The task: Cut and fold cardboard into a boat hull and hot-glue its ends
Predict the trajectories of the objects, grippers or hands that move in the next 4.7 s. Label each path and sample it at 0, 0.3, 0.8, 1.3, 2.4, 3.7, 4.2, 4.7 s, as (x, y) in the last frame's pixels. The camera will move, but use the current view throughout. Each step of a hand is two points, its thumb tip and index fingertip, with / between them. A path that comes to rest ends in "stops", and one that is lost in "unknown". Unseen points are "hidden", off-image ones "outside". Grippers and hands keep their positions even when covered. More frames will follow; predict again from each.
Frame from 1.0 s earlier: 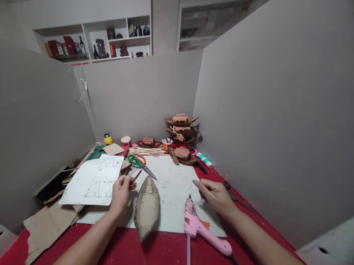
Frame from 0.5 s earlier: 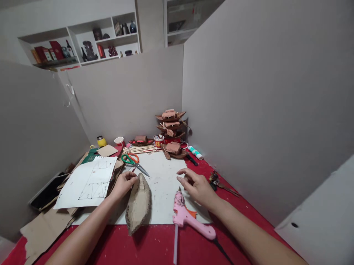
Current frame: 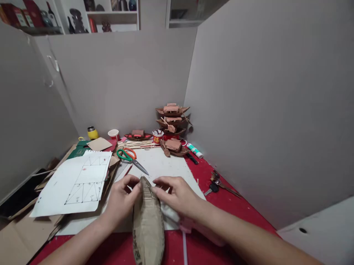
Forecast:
cardboard boat hull: (148, 225) (154, 225) (155, 226) (157, 228) (156, 230) (157, 230) (150, 209) (146, 206)
left hand: (140, 184)/(142, 186) (144, 186)/(145, 191) (146, 186)/(147, 191) (148, 187)/(150, 186) (149, 185)/(150, 189) (150, 186)/(151, 192) unknown
right hand: (154, 189)/(152, 188) (152, 190)/(149, 194) (154, 192)/(150, 197) (154, 190)/(149, 194) (155, 187)/(149, 188) (154, 188)/(152, 194) (161, 167)/(160, 171) (158, 167)/(158, 176)

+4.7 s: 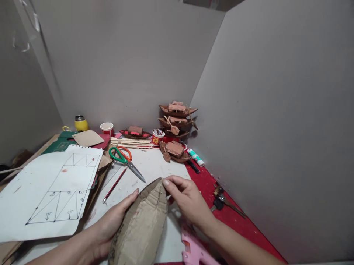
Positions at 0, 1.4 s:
cardboard boat hull: (141, 228) (155, 246)
left hand: (141, 190)/(157, 204) (142, 197)/(149, 190)
right hand: (162, 180)/(161, 191) (155, 216)/(157, 227)

